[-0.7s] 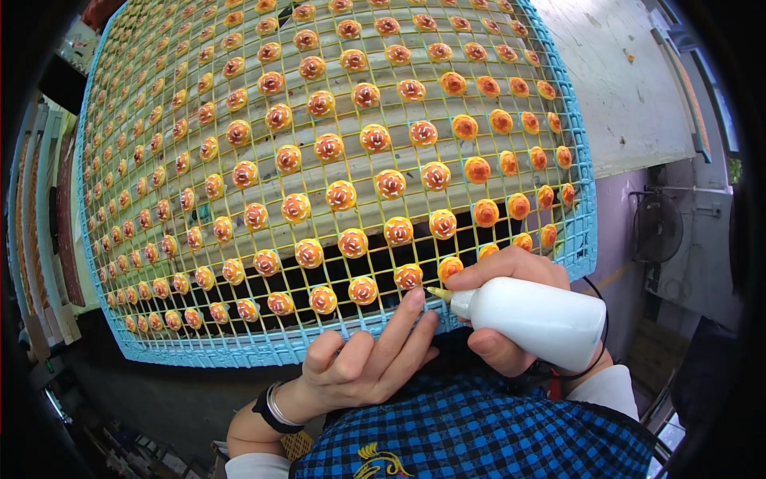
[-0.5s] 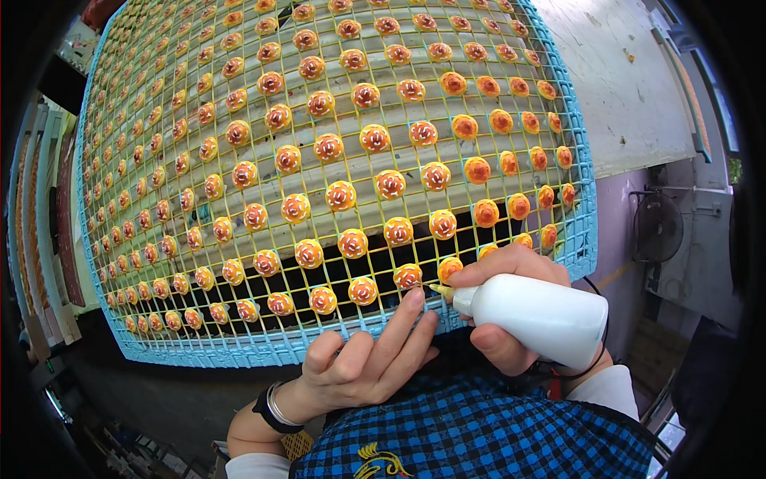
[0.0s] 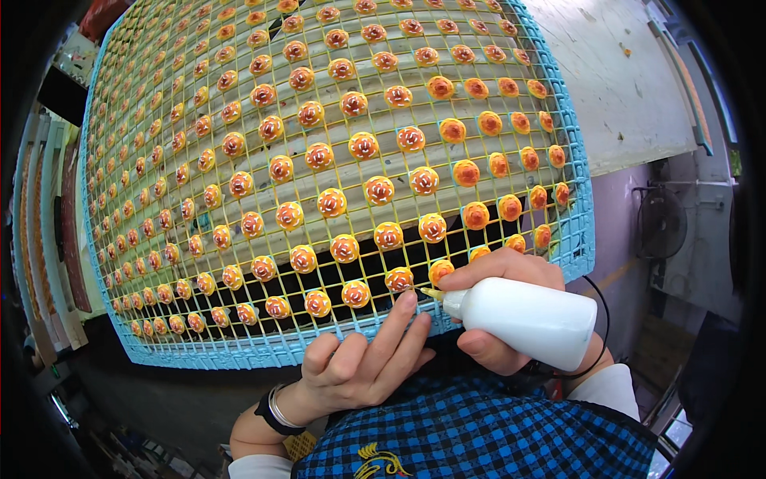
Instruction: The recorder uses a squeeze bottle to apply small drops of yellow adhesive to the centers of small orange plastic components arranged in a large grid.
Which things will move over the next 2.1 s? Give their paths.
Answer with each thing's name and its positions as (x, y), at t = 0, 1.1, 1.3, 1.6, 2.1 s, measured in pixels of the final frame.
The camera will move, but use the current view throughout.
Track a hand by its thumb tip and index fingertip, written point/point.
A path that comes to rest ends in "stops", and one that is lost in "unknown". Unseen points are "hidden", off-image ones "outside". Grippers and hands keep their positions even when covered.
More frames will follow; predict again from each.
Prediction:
white squeeze bottle with yellow nozzle: (524, 320) (544, 319) (542, 319) (547, 320) (549, 319)
left hand: (433, 345)/(421, 313) (452, 341)/(451, 310) unknown
right hand: (449, 342)/(460, 292) (475, 336)/(484, 278) (475, 335)/(482, 282) (480, 338)/(487, 286) (481, 337)/(488, 294)

